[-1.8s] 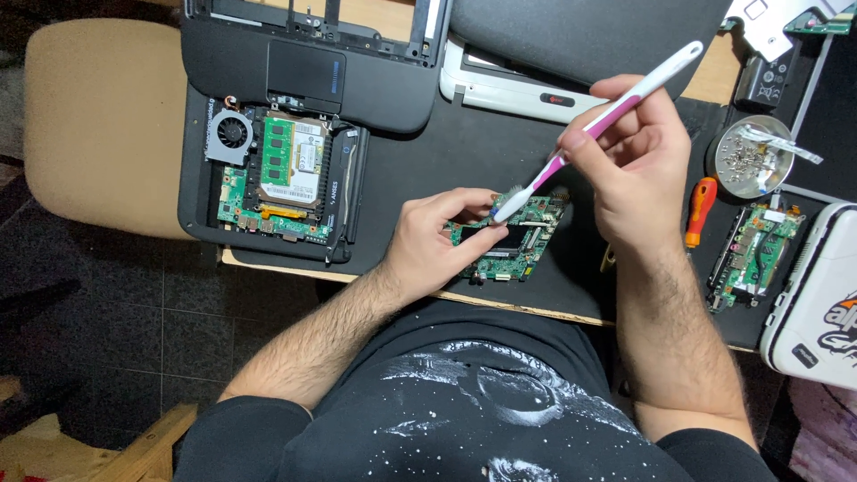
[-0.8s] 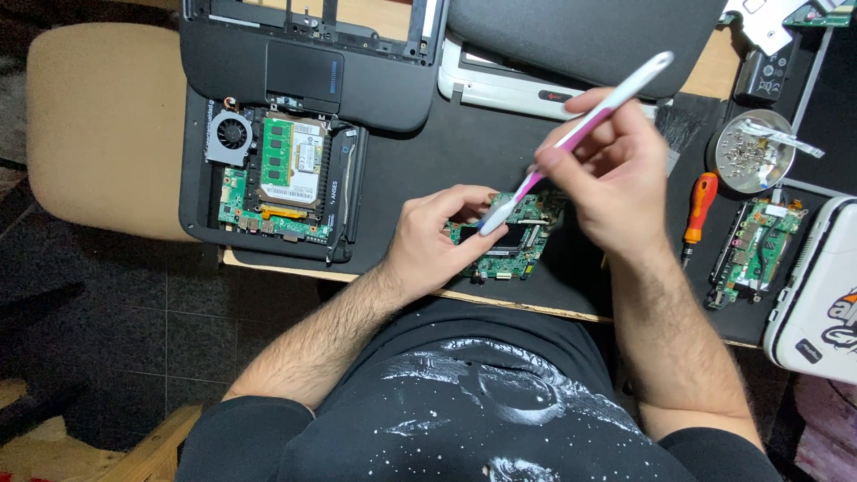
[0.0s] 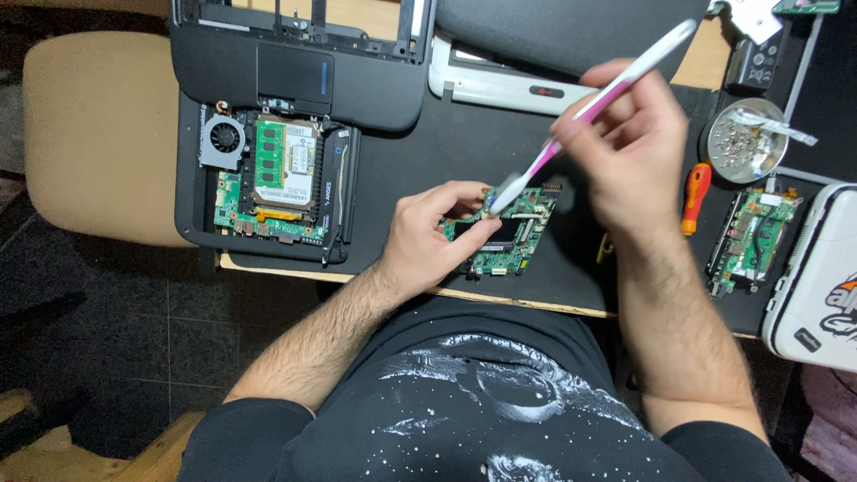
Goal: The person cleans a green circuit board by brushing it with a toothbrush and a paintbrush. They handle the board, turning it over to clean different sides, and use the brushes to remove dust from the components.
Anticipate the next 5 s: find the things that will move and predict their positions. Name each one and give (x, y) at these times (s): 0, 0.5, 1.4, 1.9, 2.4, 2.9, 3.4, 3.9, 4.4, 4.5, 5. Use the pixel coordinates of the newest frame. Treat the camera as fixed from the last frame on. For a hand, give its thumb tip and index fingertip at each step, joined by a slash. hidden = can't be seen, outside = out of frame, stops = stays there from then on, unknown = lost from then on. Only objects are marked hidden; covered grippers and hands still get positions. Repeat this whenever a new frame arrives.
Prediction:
green circuit board: (503, 233) (501, 233) (501, 232) (496, 234) (496, 234) (497, 234) (499, 232) (510, 245) (512, 246) stops
pink and white toothbrush: (588, 115) (582, 120) (592, 119) (560, 140) (572, 139) (715, 122) (670, 183) (649, 176) (636, 173) (626, 182) (623, 182)
left hand: (494, 222)/(490, 196) (495, 223)/(488, 197) (493, 223)/(487, 195) (491, 224)/(486, 197) (492, 224)/(487, 198) (498, 229)/(495, 182) (511, 222)/(507, 202) (517, 234)/(524, 201) stops
right hand: (550, 127)/(581, 86) (545, 131)/(576, 93) (550, 129)/(586, 92) (533, 145)/(566, 103) (538, 143)/(571, 107) (700, 113)/(723, 75) (662, 177)/(675, 158) (616, 183)/(655, 145) (596, 180)/(638, 147) (596, 182)/(635, 152) (596, 180)/(638, 154)

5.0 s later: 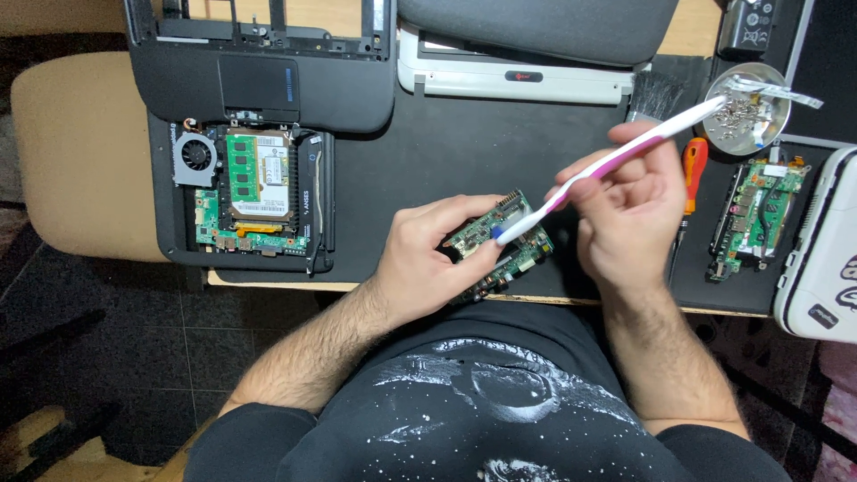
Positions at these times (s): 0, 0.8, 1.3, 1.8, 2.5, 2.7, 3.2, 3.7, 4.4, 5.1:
green circuit board: (495, 248) (494, 247) (487, 247) (485, 249) (485, 252) (482, 253) (475, 256) (475, 248) (501, 241) (501, 233)
pink and white toothbrush: (607, 166) (615, 158) (618, 157) (593, 186) (579, 213) (574, 224) (570, 231) (579, 218) (643, 193) (632, 211)
left hand: (498, 237)/(503, 202) (496, 238)/(504, 204) (484, 239)/(489, 204) (482, 233)/(492, 190) (495, 223)/(495, 204) (483, 223)/(486, 211) (467, 221)/(471, 220) (488, 232)/(481, 170) (517, 231)/(515, 198) (515, 221)/(513, 193)
right hand: (577, 167)/(620, 135) (574, 169)/(615, 137) (590, 161)/(632, 134) (554, 205)/(570, 207) (490, 258)/(549, 231) (486, 268)/(555, 239) (480, 274)/(549, 248) (493, 264)/(562, 233) (626, 200)/(647, 180) (606, 209)/(645, 201)

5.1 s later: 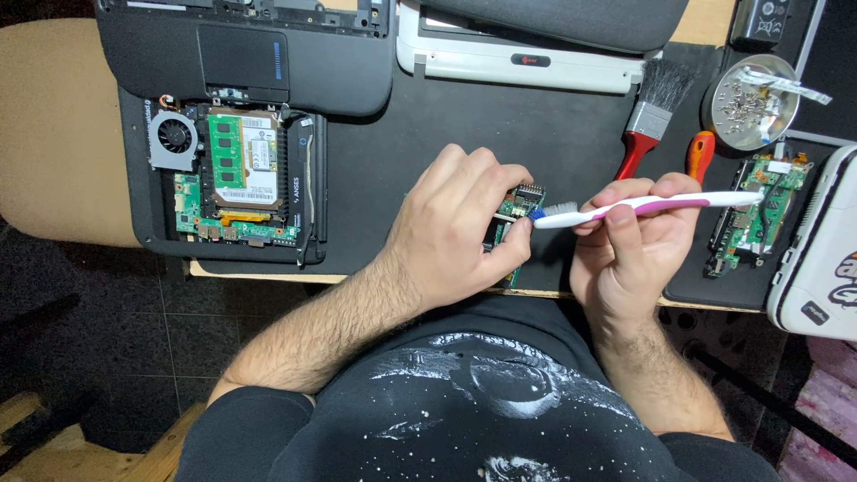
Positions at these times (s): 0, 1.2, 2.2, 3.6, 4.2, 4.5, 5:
pink and white toothbrush: (643, 206) (658, 209) (626, 200) (624, 142) (641, 166) (598, 185) (581, 206)
left hand: (524, 216)/(523, 186) (525, 212)/(523, 187) (528, 199)/(511, 187) (497, 201)/(516, 179) (478, 182)/(487, 156) (484, 173)/(476, 170) (498, 181)/(498, 181)
right hand: (617, 204)/(656, 196) (622, 204)/(670, 199) (613, 211)/(594, 224) (606, 137)/(668, 92) (626, 167)/(609, 188) (528, 219)/(575, 210) (518, 235)/(563, 223)

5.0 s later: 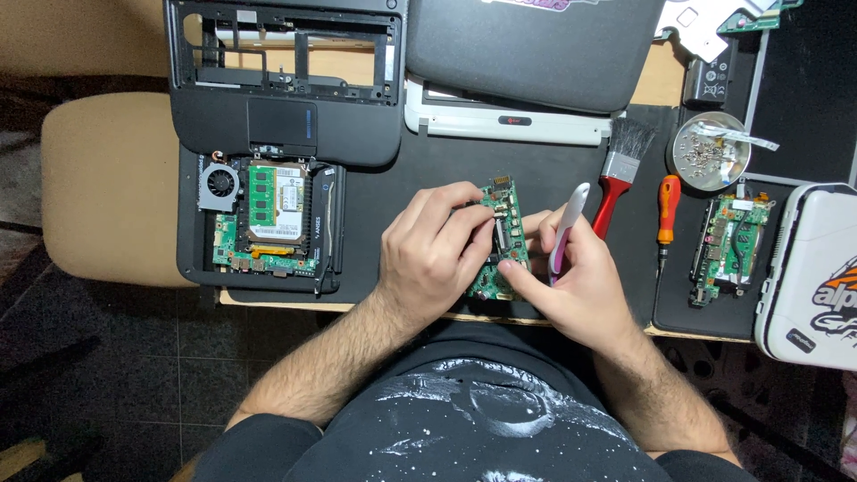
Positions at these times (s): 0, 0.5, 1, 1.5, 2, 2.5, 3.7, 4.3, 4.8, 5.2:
green circuit board: (498, 241) (500, 247) (488, 256) (468, 253) (468, 234) (478, 225) (472, 225) (480, 258) stops
pink and white toothbrush: (562, 236) (571, 227) (575, 223) (594, 223) (574, 222) (530, 244) (525, 245) (561, 236) stops
left hand: (488, 214)/(488, 213) (482, 223)/(477, 222) (486, 239)/(481, 203) (457, 231)/(450, 198) (452, 211)/(452, 187) (461, 216)/(459, 193) (458, 217)/(455, 191) (471, 250)/(474, 222) (466, 258)/(478, 225) (486, 276)/(484, 227)
right hand: (510, 262)/(548, 251) (521, 254)/(557, 247) (520, 253)/(555, 242) (588, 231)/(579, 216) (575, 249)/(597, 205) (538, 255)/(528, 232) (539, 257)/(525, 240) (573, 222)/(551, 239) stops

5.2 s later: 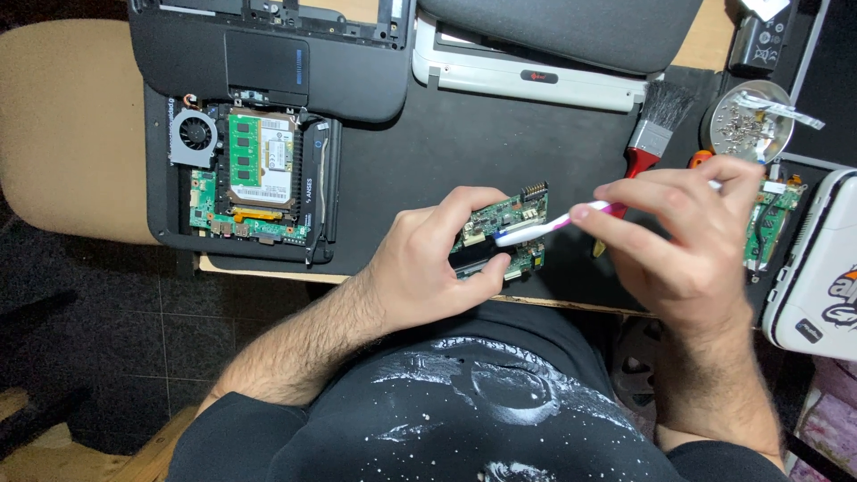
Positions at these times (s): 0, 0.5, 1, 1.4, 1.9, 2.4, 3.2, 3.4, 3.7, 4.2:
green circuit board: (498, 237) (495, 236) (495, 238) (477, 226) (497, 235) (485, 219) (489, 227) stops
pink and white toothbrush: (589, 213) (591, 208) (579, 208) (636, 186) (570, 167) (582, 177) (570, 223) (568, 220) (579, 213) (572, 212)
left hand: (500, 256)/(502, 201) (491, 247)/(499, 202) (486, 246)/(494, 200) (474, 226)/(469, 174) (486, 210)/(487, 185) (472, 191)/(471, 162) (485, 212)/(484, 191) (490, 217)/(494, 186) (490, 216)/(495, 186) (487, 214)/(493, 175)
right hand: (603, 205)/(573, 214) (595, 206)/(574, 211) (593, 202)/(564, 209) (627, 200)/(627, 167) (524, 192)/(546, 163) (544, 213)/(556, 167) (581, 227)/(577, 208) (570, 221)/(561, 213) (581, 211)/(567, 211) (573, 204)/(557, 209)

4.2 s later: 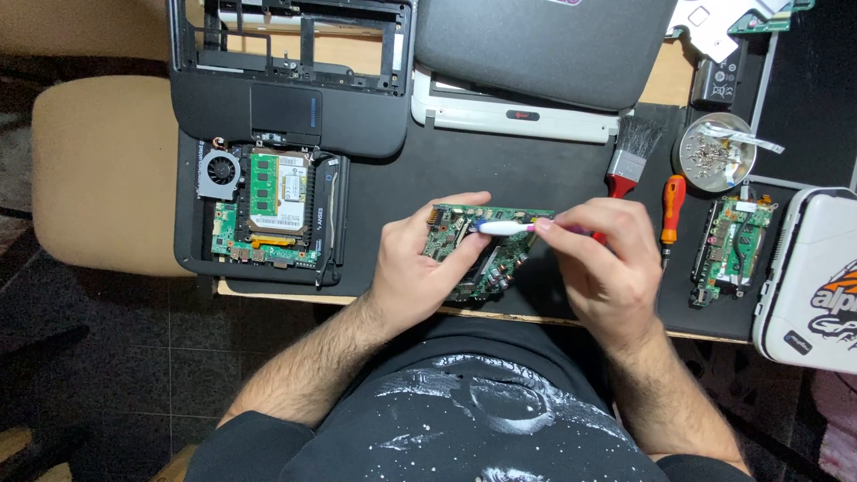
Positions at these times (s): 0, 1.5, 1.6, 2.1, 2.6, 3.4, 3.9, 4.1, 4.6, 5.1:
green circuit board: (482, 249) (470, 248) (476, 250) (469, 246) (473, 252) (476, 251) (442, 245) (442, 252) (466, 251) (468, 250)
pink and white toothbrush: (553, 229) (538, 226) (531, 230) (543, 222) (537, 229) (526, 231) (559, 220) (546, 217) (527, 229) (527, 229)
red-handled paintbrush: (621, 181) (621, 181) (621, 181) (621, 181) (621, 181) (621, 181) (621, 181) (621, 181) (621, 181) (703, 179)
left hand: (478, 232)/(481, 198) (468, 231)/(472, 199) (473, 233)/(476, 202) (468, 232)/(470, 202) (471, 235)/(472, 203) (474, 238)/(476, 208) (438, 231)/(437, 200) (439, 232)/(437, 203) (459, 239)/(460, 222) (461, 236)/(463, 215)
right hand: (554, 222)/(540, 226) (539, 222)/(529, 226) (533, 225)/(523, 229) (540, 221)/(531, 227) (537, 226)/(527, 231) (534, 227)/(523, 234) (566, 223)/(561, 214) (553, 219)/(546, 204) (596, 215)/(633, 192) (714, 206)/(727, 197)

